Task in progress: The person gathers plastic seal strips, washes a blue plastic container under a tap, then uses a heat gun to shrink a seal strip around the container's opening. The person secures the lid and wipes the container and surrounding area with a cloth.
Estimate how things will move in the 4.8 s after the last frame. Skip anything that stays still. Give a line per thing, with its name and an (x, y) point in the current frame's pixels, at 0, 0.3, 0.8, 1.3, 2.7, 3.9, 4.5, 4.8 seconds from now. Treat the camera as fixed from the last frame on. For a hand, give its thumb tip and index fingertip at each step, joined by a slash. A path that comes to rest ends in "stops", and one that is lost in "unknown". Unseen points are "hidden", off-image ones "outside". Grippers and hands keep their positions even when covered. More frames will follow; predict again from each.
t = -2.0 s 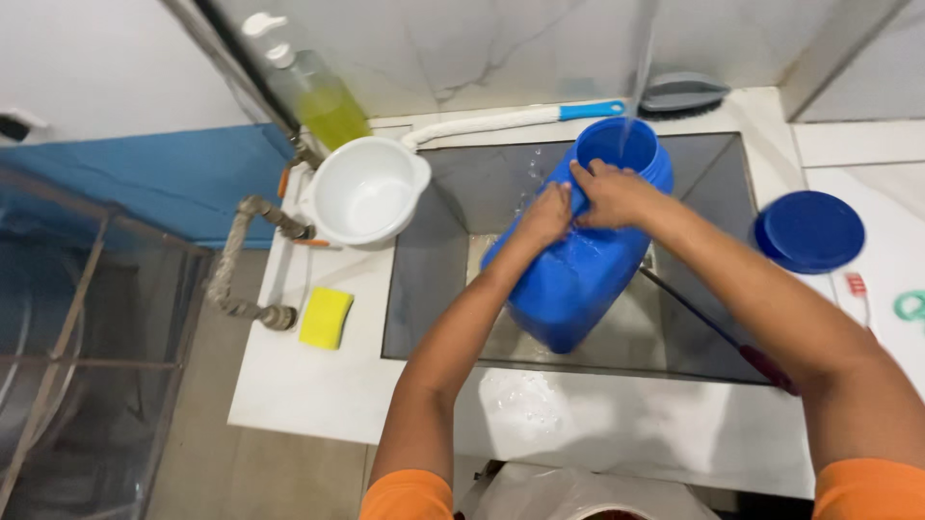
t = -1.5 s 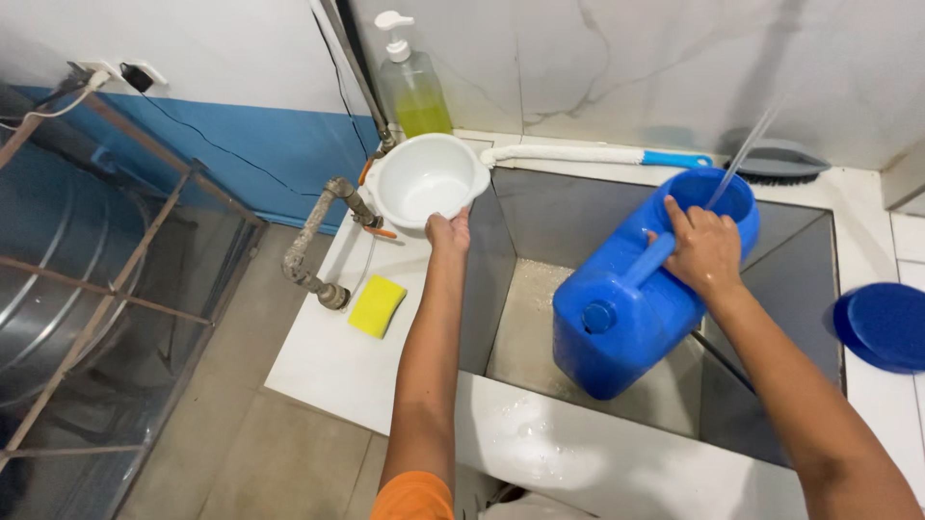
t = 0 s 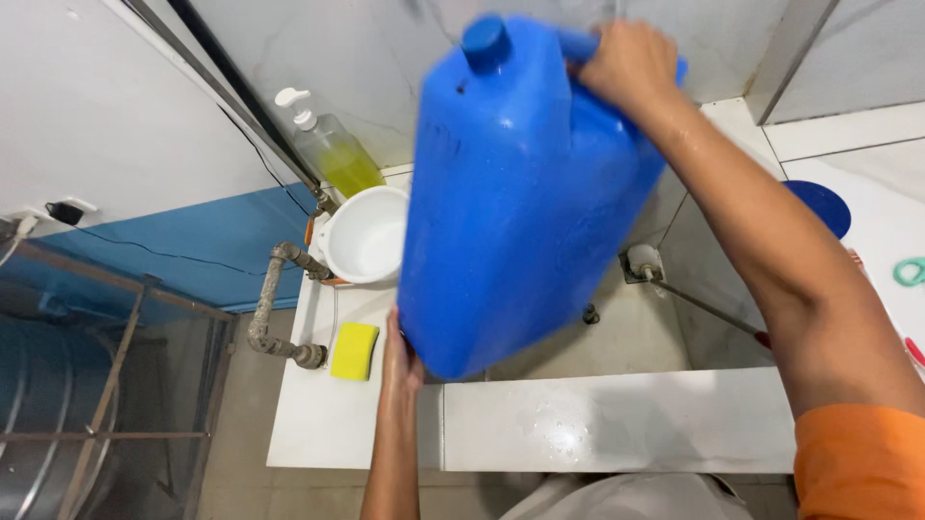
blue plastic jerrycan: (520, 195) (458, 172) (556, 205) (634, 163) (540, 292) (569, 274) (543, 256) (582, 232)
round dark blue lid: (817, 208) (817, 208) (817, 208) (817, 208) (788, 206) (802, 179) (853, 269) outside
left hand: (384, 304)/(408, 298) (305, 312)/(334, 300) (373, 203)/(368, 178) (855, 38)/outside (505, 309)/(491, 293) (507, 263)/(498, 282) (494, 238)/(484, 234) (509, 187)/(496, 183)
right hand: (566, 62)/(592, 54) (560, 40)/(585, 34) (630, 176)/(627, 160) (619, 222)/(616, 197) (730, 231)/(775, 195) (846, 186)/(834, 165) (895, 297)/outside outside

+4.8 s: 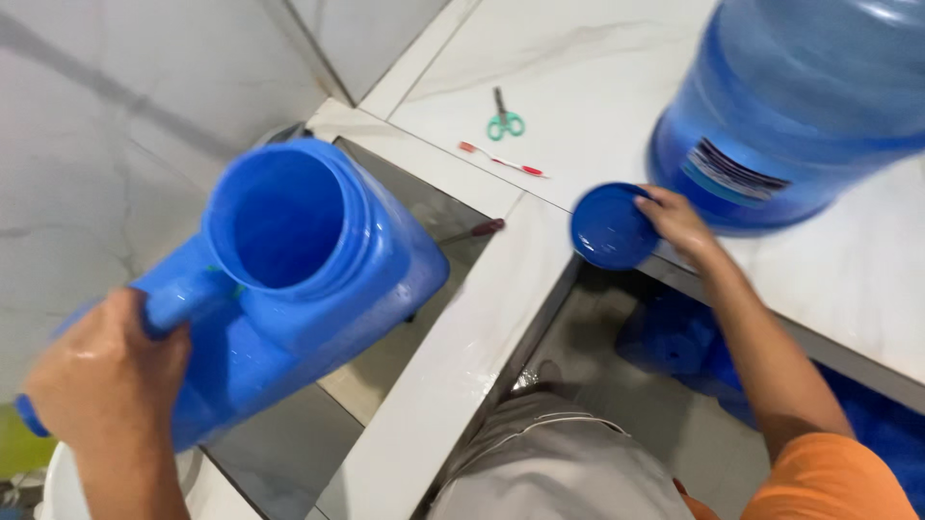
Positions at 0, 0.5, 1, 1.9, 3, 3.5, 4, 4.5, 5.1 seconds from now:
blue plastic jerrycan: (267, 296) (311, 125) (380, 100) (583, 29) (775, 10) (774, 31) (743, 48) stops
round dark blue lid: (614, 225) (837, 252) (872, 247) stops
large translucent round water jug: (792, 108) (792, 108) (826, 43) outside outside stops
left hand: (160, 321)/(138, 331) (91, 45)/(83, 44) outside outside outside outside outside outside outside
right hand: (639, 200)/(631, 194) (832, 224)/(907, 169) (725, 235)/(855, 165) (609, 67)/(703, 10) outside (896, 89)/(866, 78) (848, 151)/(837, 131) outside outside

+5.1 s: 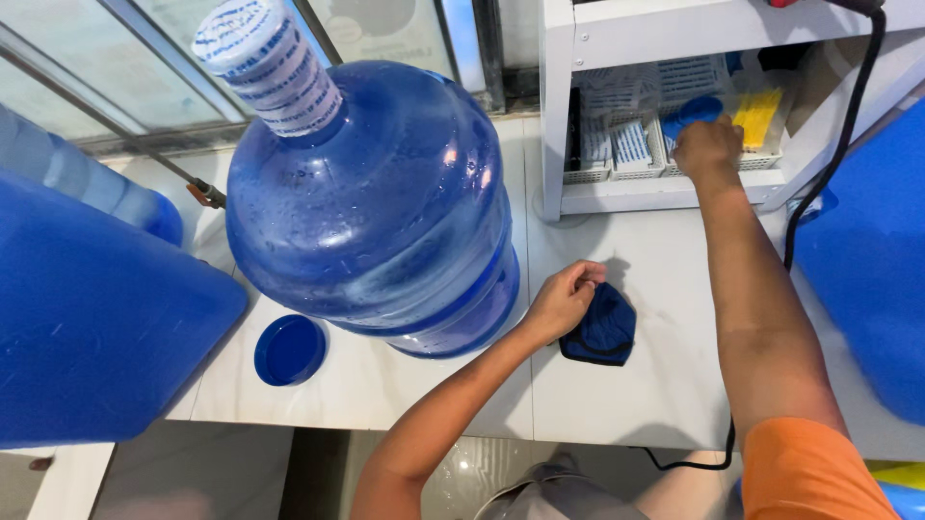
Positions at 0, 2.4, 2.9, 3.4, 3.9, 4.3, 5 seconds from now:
red and black heat gun: (817, 4) (489, 371) (166, 301) (79, 329) (102, 304) (88, 307) outside
left hand: (592, 284)/(604, 271) outside outside outside outside outside outside
right hand: (672, 145)/(677, 142) (402, 301)/(393, 277) (195, 409)/(190, 383) (111, 444)/(109, 417) (132, 428)/(133, 401) (107, 435)/(121, 391) outside

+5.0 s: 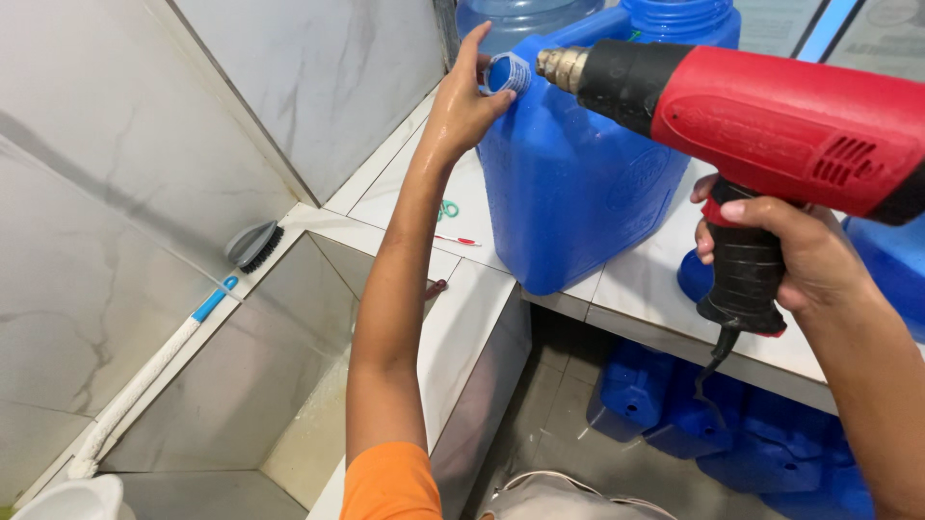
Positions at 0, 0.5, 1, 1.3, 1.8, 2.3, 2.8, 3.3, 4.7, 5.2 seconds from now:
round dark blue lid: (697, 274) (697, 274) (697, 274) (697, 274) (697, 274) (697, 274) (697, 274) (697, 274) (694, 218) (702, 244)
red and black heat gun: (752, 123) (736, 114) (721, 137) (708, 144) (723, 99) (692, 126) (659, 172) (744, 112) hidden outside
left hand: (511, 96)/(487, 22) (515, 96)/(468, 22) (491, 108)/(454, 41) (475, 116)/(448, 57) (481, 124)/(452, 65) (480, 138)/(444, 77) (491, 154)/(454, 79) (500, 132)/(464, 55) (670, 212)/(673, 214) (677, 233)/(680, 235)
right hand: (729, 211)/(711, 186) (708, 194)/(693, 176) (689, 216)/(679, 199) (681, 225)/(670, 209) (696, 183)/(689, 160) (659, 210)/(664, 192) (636, 242)/(648, 226) (718, 197)/(714, 170) unknown

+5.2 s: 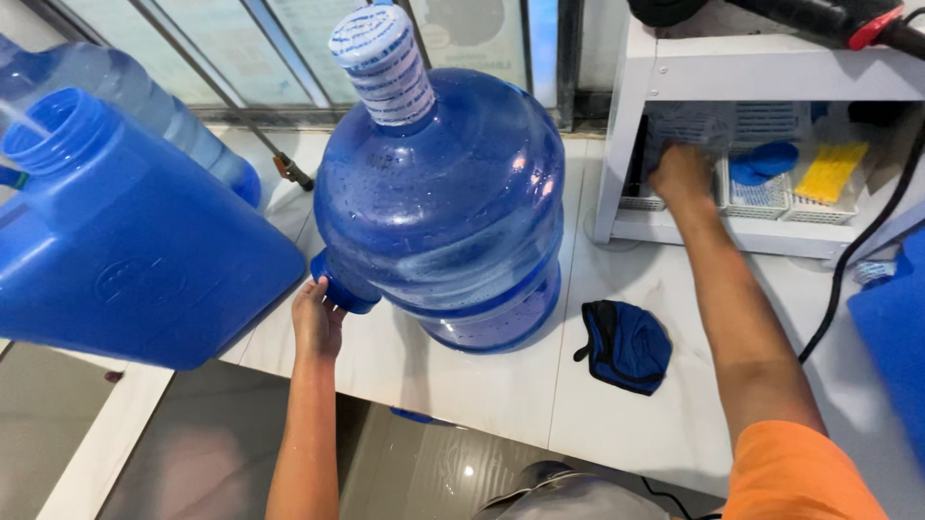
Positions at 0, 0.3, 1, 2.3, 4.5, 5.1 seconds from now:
round dark blue lid: (344, 283) (345, 293) (377, 347) (204, 447) (242, 332) (122, 419)
red and black heat gun: (788, 14) (788, 14) hidden hidden (626, 247) (391, 409)
large printed plastic seal strip: hidden hidden (546, 299) (274, 374) (274, 294) (169, 361)
left hand: (320, 278)/(326, 278) (323, 291)/(329, 291) (376, 323)/(382, 316) (243, 399)/(258, 385) (244, 290)/(249, 283) (136, 366)/(143, 353)
right hand: (656, 163)/(666, 152) (742, 94)/(749, 94) (558, 294)/(555, 276) (337, 349)/(315, 322) (590, 259)/(580, 238) (399, 446)/(397, 419)

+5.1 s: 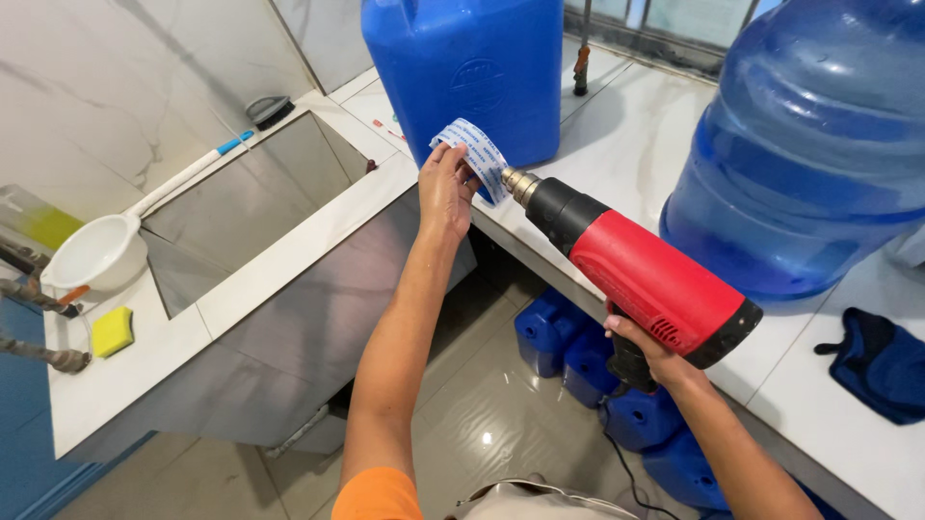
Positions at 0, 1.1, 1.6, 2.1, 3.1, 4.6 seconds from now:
round dark blue lid: (468, 165) (463, 165) (465, 179) (471, 191) (459, 178) (550, 161)
red and black heat gun: (643, 282) (655, 290) (671, 265) (660, 245) (623, 316) (829, 254)
large printed plastic seal strip: (478, 155) (457, 188) (442, 194) (448, 187) (463, 161) (546, 143)
left hand: (461, 144)/(465, 139) (414, 162)/(424, 157) (412, 185)/(421, 169) (433, 196)/(443, 181) (426, 172)/(449, 153) (499, 189)/(511, 172)
right hand: (612, 321)/(614, 302) (628, 333)/(620, 313) (650, 313)/(634, 298) (638, 303)/(620, 289) (605, 359)/(617, 324) (792, 316)/(773, 283)

